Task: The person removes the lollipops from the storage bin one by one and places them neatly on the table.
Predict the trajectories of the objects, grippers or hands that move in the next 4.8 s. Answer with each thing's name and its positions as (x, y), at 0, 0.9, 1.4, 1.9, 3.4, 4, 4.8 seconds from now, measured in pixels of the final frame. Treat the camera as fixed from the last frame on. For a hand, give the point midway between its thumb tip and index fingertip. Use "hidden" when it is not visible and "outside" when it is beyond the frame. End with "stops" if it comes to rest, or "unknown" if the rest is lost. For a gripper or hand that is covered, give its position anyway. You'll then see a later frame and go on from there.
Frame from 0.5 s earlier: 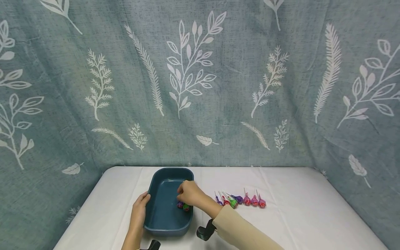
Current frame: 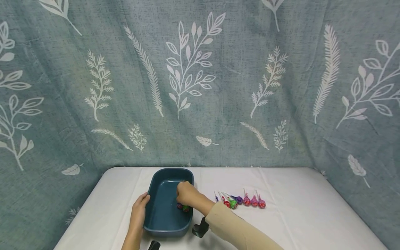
purple lollipop: (179, 206) (178, 203) (176, 199) (178, 199) (205, 194) (218, 196) (242, 198)
right hand: (186, 196) (182, 193) (178, 192) (180, 192) (210, 184) (224, 186) (246, 189)

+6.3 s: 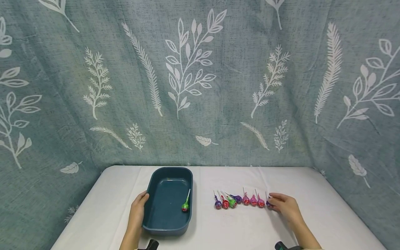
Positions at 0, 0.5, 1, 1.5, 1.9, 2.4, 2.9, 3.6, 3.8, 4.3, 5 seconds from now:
right hand: (272, 194) (271, 195) (269, 195) (270, 194) (271, 193) (271, 189) (256, 186) (226, 188) (213, 188) (190, 192) (180, 201)

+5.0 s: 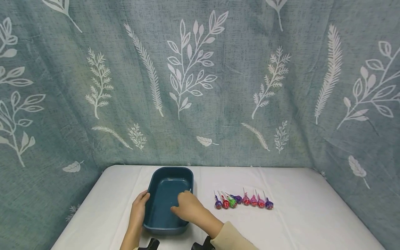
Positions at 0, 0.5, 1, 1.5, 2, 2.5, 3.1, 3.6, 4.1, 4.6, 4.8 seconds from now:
green lollipop: hidden hidden hidden hidden (172, 197) (174, 197) (178, 202) (184, 201) (190, 199) (196, 199) (199, 199)
right hand: (181, 200) (183, 201) (184, 200) (183, 201) (182, 202) (182, 197) (181, 197) (186, 196) (191, 193) (198, 194) (202, 194)

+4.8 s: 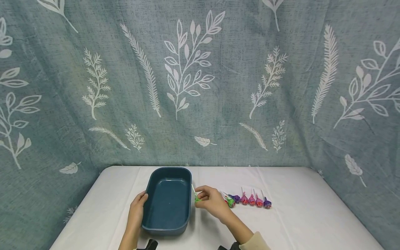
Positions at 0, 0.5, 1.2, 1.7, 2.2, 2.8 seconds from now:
green lollipop: (198, 199) (206, 201) (217, 203) (227, 205) (242, 206) hidden
right hand: (200, 194) (208, 195) (219, 198) (230, 197) (245, 198) unknown

